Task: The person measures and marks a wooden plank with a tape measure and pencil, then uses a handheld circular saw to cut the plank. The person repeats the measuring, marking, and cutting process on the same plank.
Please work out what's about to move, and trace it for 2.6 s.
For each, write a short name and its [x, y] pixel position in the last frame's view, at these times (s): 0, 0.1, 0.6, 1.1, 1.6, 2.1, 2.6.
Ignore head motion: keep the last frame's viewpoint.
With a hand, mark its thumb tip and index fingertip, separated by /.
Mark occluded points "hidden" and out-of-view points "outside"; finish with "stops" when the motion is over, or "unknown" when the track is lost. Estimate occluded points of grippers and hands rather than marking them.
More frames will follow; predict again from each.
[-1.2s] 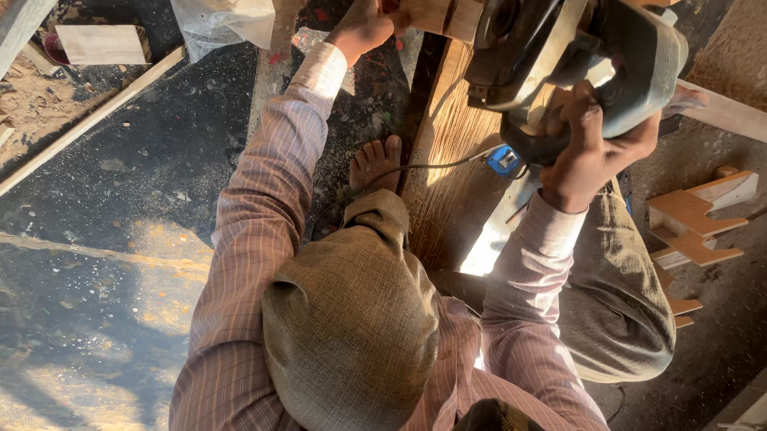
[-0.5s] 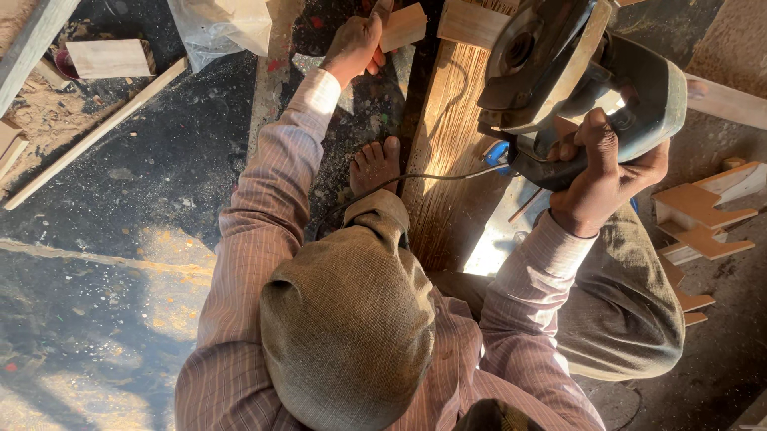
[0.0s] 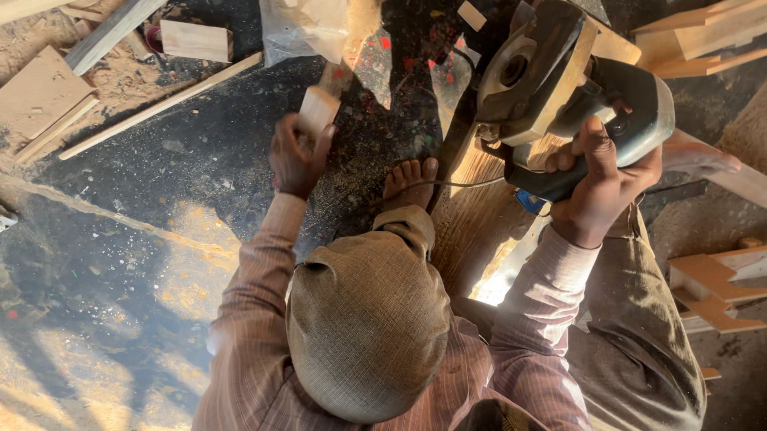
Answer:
handheld circular saw: [566, 98] [544, 77] [420, 11] outside outside outside outside
small wooden offcut block: [318, 111] [298, 147] [313, 156] [312, 156] [305, 158] [288, 142] [473, 81]
left hand: [330, 129]/[304, 119] [312, 154]/[282, 146] [327, 167]/[293, 156] [323, 167]/[291, 156] [316, 170]/[284, 158] [303, 149]/[272, 132] [456, 103]/[456, 52]
right hand: [593, 122]/[614, 110] [580, 95]/[596, 85] outside outside outside outside [530, 97]/[496, 89]

